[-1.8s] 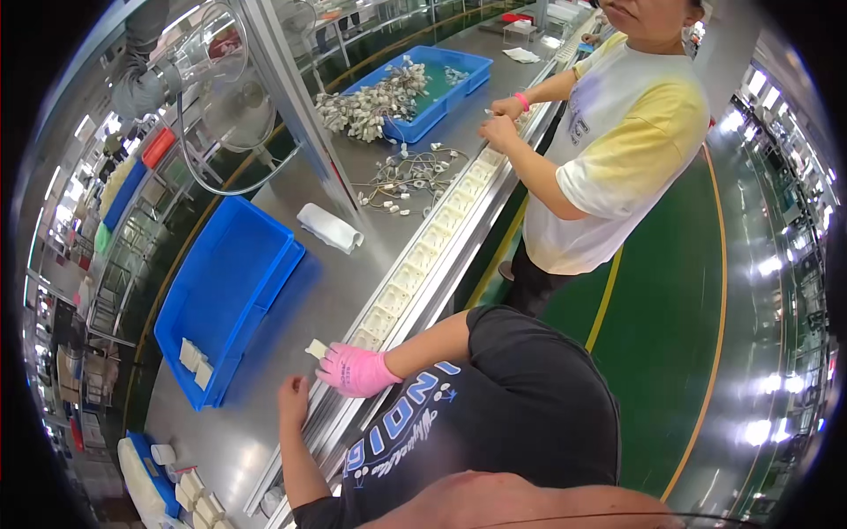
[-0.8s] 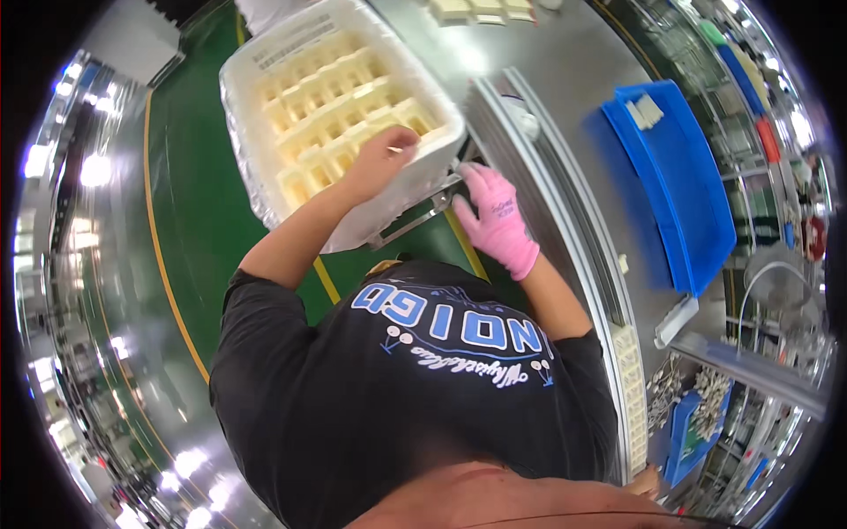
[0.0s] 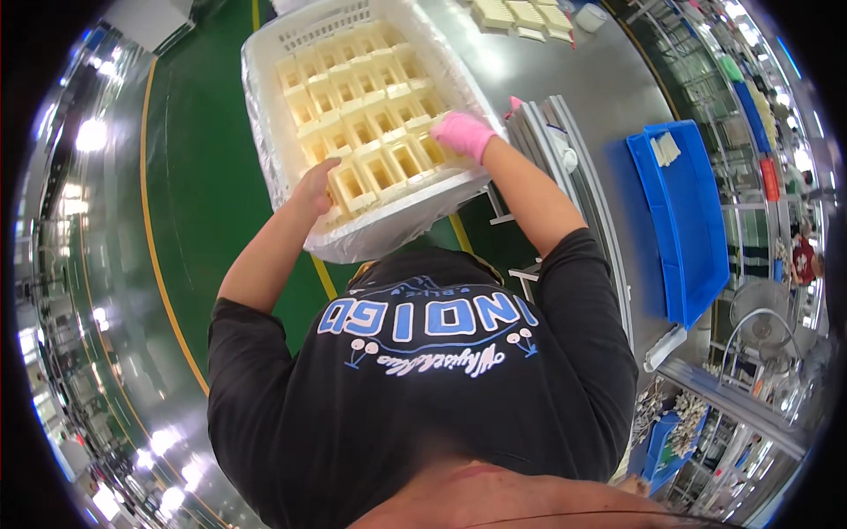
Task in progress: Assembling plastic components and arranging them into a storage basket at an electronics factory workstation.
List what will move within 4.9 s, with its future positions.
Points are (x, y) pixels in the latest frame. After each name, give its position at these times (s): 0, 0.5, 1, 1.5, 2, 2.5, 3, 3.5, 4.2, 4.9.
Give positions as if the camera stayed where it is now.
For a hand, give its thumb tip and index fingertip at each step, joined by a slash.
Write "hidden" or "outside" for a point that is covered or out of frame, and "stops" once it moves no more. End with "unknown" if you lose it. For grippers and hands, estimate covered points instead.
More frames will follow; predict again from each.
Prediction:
stack of cream plastic housings: (386, 168) (385, 169) (382, 166) (395, 170) (394, 167) (371, 119) (586, 118) (623, 188) (597, 182) (616, 184)
left hand: (341, 157)/(350, 161) (353, 160)/(366, 162) (351, 162)/(365, 164) (361, 155)/(361, 157) (362, 159)/(360, 156) (328, 125)/(308, 113) (550, 77)/(535, 42) (623, 157)/(613, 147) (602, 131)/(587, 138) (651, 232)/(643, 235)
right hand: (444, 141)/(444, 139) (421, 142)/(424, 140) (408, 143)/(414, 133) (421, 143)/(427, 145) (420, 147)/(417, 148) (410, 115)/(436, 115) (610, 144)/(630, 157) (633, 214)/(629, 221) (614, 231)/(612, 225) (645, 280)/(653, 279)

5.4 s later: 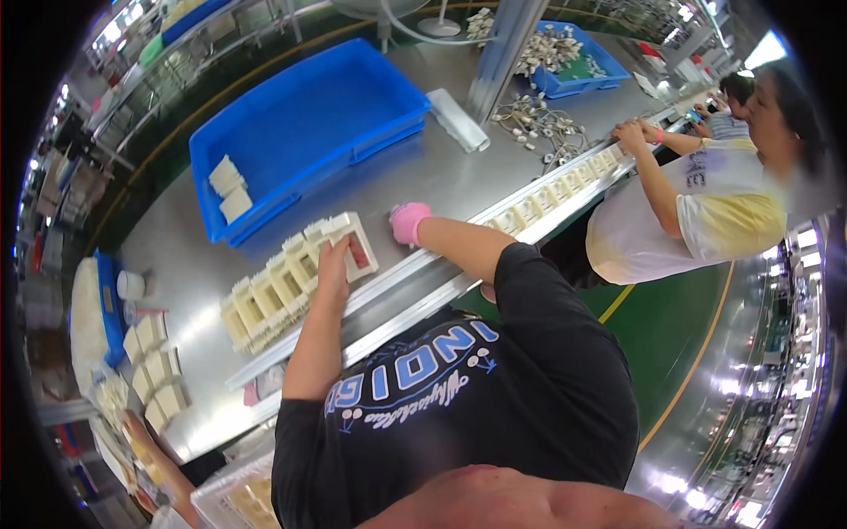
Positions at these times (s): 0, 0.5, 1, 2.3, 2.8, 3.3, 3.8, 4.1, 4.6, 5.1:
cream plastic housing: (349, 246) (350, 255) (368, 234) (366, 247) (364, 241) (365, 233) (363, 228) (362, 232) (386, 244) (469, 247)
small cream plastic flap: (400, 220) (387, 217) (380, 237) (375, 254) (370, 247) (371, 237) (369, 236) (366, 239) (387, 250) hidden
left hand: (345, 236)/(352, 238) (346, 244)/(353, 245) (364, 233)/(366, 224) (362, 239)/(370, 234) (355, 233)/(356, 225) (357, 228)/(365, 221) (350, 229)/(356, 217) (348, 229)/(356, 217) (388, 242)/(394, 237) (333, 231)/(324, 211)
right hand: (403, 231)/(401, 217) (380, 222)/(389, 220) (381, 234)/(380, 226) (398, 224)/(396, 187) (383, 257)/(381, 226) (379, 245)/(378, 214) (377, 244)/(375, 212) (374, 245)/(368, 213) (402, 219)/(392, 184) (457, 248)/(449, 225)

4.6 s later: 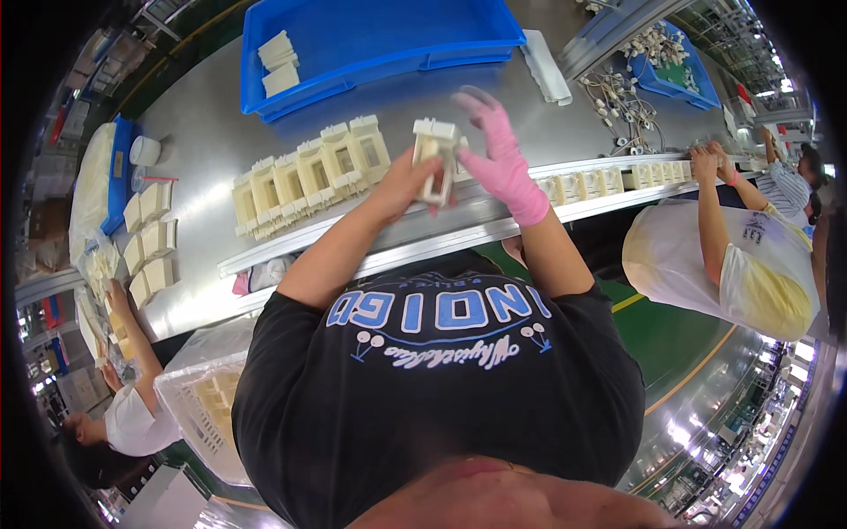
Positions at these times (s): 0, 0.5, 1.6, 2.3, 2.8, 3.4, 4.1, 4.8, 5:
cream plastic housing: (434, 161) (518, 194) hidden hidden hidden hidden hidden hidden hidden
cream plastic housing: hidden hidden (394, 134) (414, 129) (430, 149) (537, 199) hidden hidden hidden
small cream plastic flap: (462, 150) (462, 150) (433, 137) (416, 137) (428, 158) hidden hidden hidden hidden
bunch of cream plastic flaps: (281, 79) (281, 79) (281, 79) (281, 79) (281, 79) (281, 79) (293, 84) (282, 65) (312, 64)
left hand: (438, 159)/(444, 156) (376, 132)/(373, 110) (387, 119)/(395, 126) (401, 119)/(415, 112) (439, 146)/(439, 138) (350, 116)/(350, 110) (288, 103)/(289, 65) (282, 88)/(275, 40) (327, 80)/(309, 44)
right hand: (463, 140)/(465, 99) (504, 191)/(504, 164) (438, 128)/(441, 133) (420, 138)/(423, 111) (464, 125)/(467, 83) (533, 181)/(536, 155) (475, 188)/(474, 175) (462, 184)/(468, 181) (458, 177)/(466, 165)

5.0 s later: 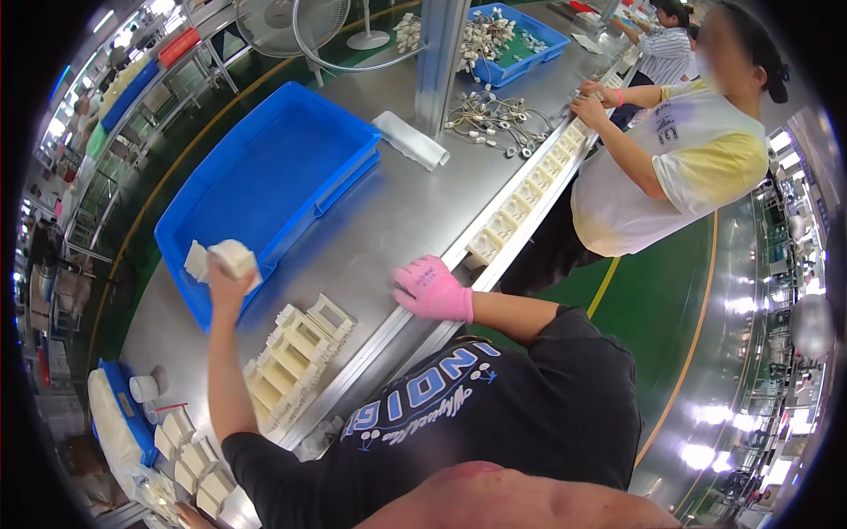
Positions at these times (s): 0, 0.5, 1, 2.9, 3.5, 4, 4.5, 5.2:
cream plastic housing: (331, 317) (331, 317) (339, 325) (386, 333) (466, 256) hidden hidden hidden
cream plastic housing: hidden hidden hidden hidden hidden (324, 304) (348, 281) (351, 279)
bunch of cream plastic flaps: (234, 261) (383, 263) stops
small cream plastic flap: hidden hidden hidden hidden hidden (392, 240) (374, 279) (358, 284)
left hand: (255, 268)/(222, 244) (388, 274)/(388, 272) (340, 304)/(341, 303) (398, 307)/(408, 298) (313, 341)/(328, 328) (314, 293)/(319, 288) (342, 278)/(344, 274) (340, 286)/(341, 270)
right hand: (400, 292)/(401, 276) (378, 266)/(377, 246) (387, 241)/(388, 219) (400, 296)/(370, 268) (453, 254)/(438, 239) (404, 253)/(387, 220) (376, 278)/(386, 279) (367, 293)/(356, 265)

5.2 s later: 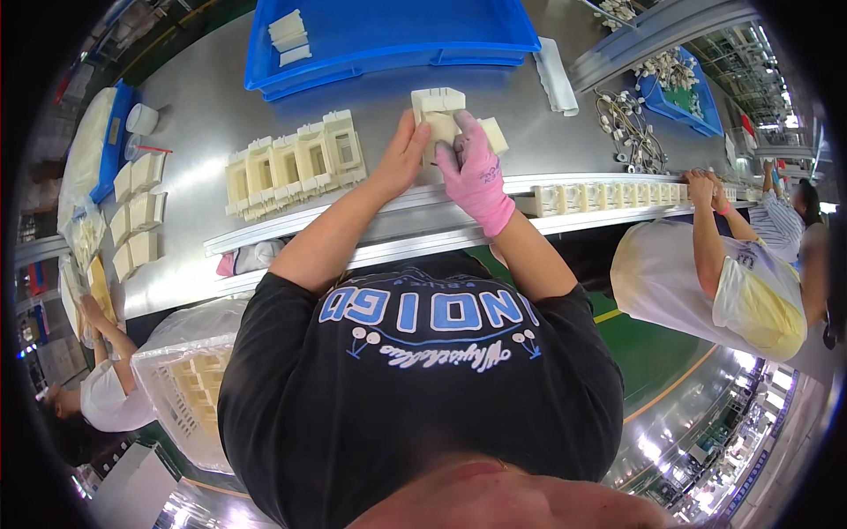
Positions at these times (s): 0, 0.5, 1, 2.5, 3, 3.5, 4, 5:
cream plastic housing: (439, 124) (444, 138) (475, 212) hidden hidden hidden hidden hidden
cream plastic housing: hidden hidden hidden (429, 124) (428, 123) (431, 133) (464, 192) (470, 199)
cream plastic housing: hidden hidden hidden (353, 159) (353, 159) (353, 159) (353, 159) (372, 168)
small cream plastic flap: hidden hidden hidden (452, 133) (430, 130) (431, 141) hidden hidden
left hand: (423, 122)/(432, 112) (441, 135)/(442, 125) (412, 146)/(415, 122) (425, 120)/(430, 118) (412, 115)/(423, 107) (421, 122)/(431, 124) (406, 142)/(407, 137) (371, 152)/(371, 153)
right hand: (444, 147)/(459, 115) (453, 152)/(451, 116) (480, 204)/(470, 185) (450, 136)/(451, 136) (433, 137)/(447, 108) (458, 129)/(461, 102) (442, 202)/(444, 188) (468, 145)/(472, 124)

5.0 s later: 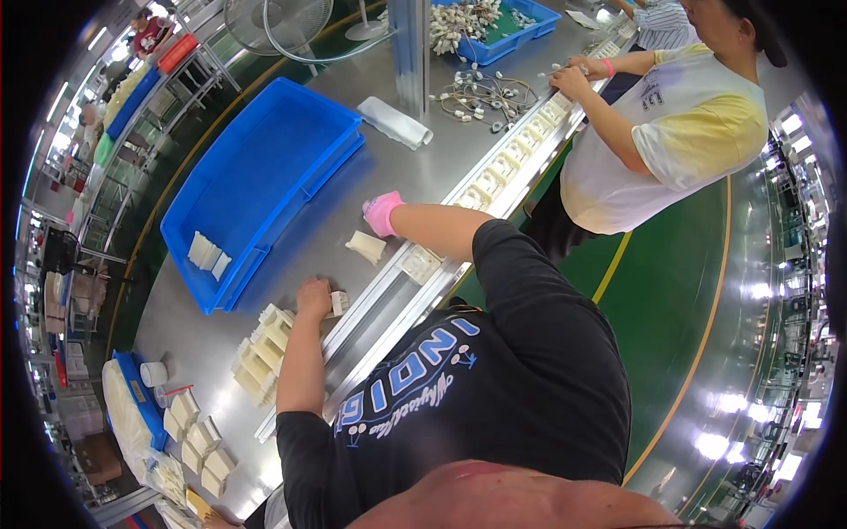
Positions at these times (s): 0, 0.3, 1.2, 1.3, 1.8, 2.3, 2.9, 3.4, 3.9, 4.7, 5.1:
cream plastic housing: (335, 304) (335, 302) (320, 263) (323, 258) (335, 262) (374, 320) (420, 271) (420, 271) (420, 271) (420, 271) hidden
cream plastic housing: hidden hidden hidden hidden hidden hidden (290, 324) (303, 269) (333, 258) (339, 269) (374, 321)
small cream plastic flap: hidden hidden hidden hidden hidden (372, 228) (372, 228) (383, 218) (333, 270) (339, 276) hidden
left hand: (325, 293)/(327, 293) (328, 293)/(326, 289) (310, 265)/(317, 252) (309, 266)/(314, 250) (325, 262)/(330, 246) (358, 312)/(363, 295) (295, 330)/(302, 325) (287, 264)/(296, 261) (319, 262)/(326, 255) (333, 267)/(334, 253) (358, 300)/(365, 290)
right hand: (385, 231)/(375, 212) (380, 228)/(371, 207) (335, 266)/(325, 238) (339, 265)/(327, 240) (338, 282)/(321, 257) (355, 305)/(330, 297) (380, 231)/(374, 217) (391, 223)/(381, 205) (336, 264)/(343, 262) (344, 273)/(325, 255) (377, 306)/(358, 303)

